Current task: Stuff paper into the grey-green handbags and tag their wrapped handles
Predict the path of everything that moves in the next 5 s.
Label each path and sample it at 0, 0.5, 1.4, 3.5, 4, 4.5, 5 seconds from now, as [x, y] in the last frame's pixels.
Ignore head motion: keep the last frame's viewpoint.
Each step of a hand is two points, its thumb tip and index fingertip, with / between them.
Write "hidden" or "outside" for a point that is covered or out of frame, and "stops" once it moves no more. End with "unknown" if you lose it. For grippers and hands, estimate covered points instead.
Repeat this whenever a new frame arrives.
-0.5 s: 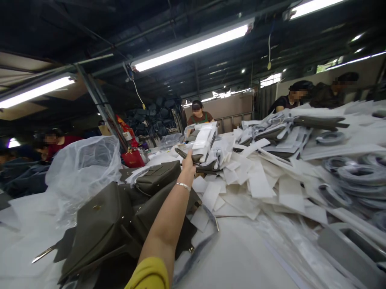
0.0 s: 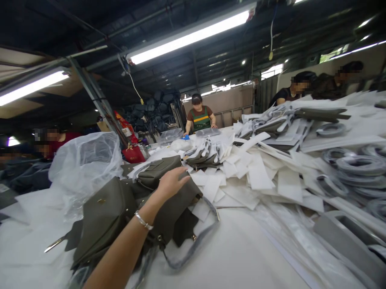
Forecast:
grey-green handbag with gold clasp: [175, 206] [174, 211] outside outside [194, 275] [191, 255] [197, 256]
thin white paper sheet: hidden hidden hidden hidden hidden [24, 250] outside
left hand: [190, 178]/[187, 170] [165, 199]/[165, 201] unknown

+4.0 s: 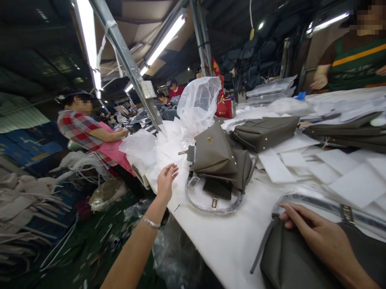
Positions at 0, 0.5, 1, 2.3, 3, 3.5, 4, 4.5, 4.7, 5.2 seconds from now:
grey-green handbag with gold clasp: [320, 261] [318, 240] [329, 248] outside outside outside outside outside stops
thin white paper sheet: hidden [169, 148] [160, 153] [295, 185] [331, 243] outside outside outside outside outside
left hand: [175, 166]/[177, 165] [173, 151]/[171, 152] [158, 140]/[158, 140] outside outside outside outside outside outside outside
right hand: [286, 210]/[282, 210] [283, 211]/[279, 211] [286, 213]/[281, 209] [352, 216]/[326, 204] unknown

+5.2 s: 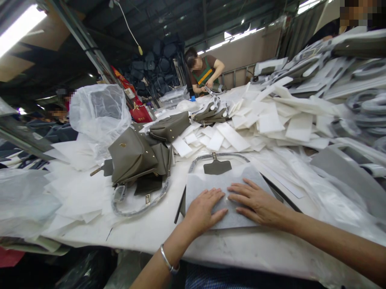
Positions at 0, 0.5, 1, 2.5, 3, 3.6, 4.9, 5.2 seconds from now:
grey-green handbag with gold clasp: [222, 197] [222, 197] [222, 197] [221, 181] [222, 187] [226, 195] [223, 198] [222, 198]
thin white paper sheet: [222, 199] [220, 198] [219, 189] [216, 166] [216, 170] [221, 177] [220, 198] [220, 198]
left hand: [226, 212]/[226, 194] [226, 212]/[225, 195] [225, 208]/[225, 192] [213, 187]/[207, 181] [213, 180]/[207, 185] [228, 213]/[223, 185] [230, 222]/[222, 192] [225, 219]/[229, 209]
right hand: [238, 209]/[227, 199] [238, 209]/[227, 203] [237, 209]/[223, 192] [230, 176]/[233, 175] [228, 180]/[234, 181] [229, 182]/[235, 180] [231, 198]/[220, 198] [230, 202]/[219, 200]

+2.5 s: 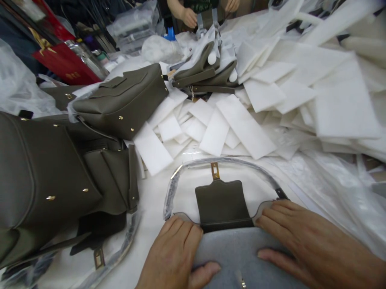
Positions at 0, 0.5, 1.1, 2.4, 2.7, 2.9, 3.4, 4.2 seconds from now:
grey-green handbag with gold clasp: [235, 253] [231, 249] [240, 268] outside outside outside outside outside
thin white paper sheet: [236, 258] [232, 255] outside hidden hidden hidden hidden hidden
left hand: [219, 261]/[204, 239] [216, 236]/[202, 231] outside/[236, 253] outside/[235, 266] outside outside outside outside
right hand: [258, 253]/[256, 231] [241, 225]/[249, 221] [241, 225]/[248, 215] outside outside outside outside/[242, 286] [299, 278]/[261, 267]

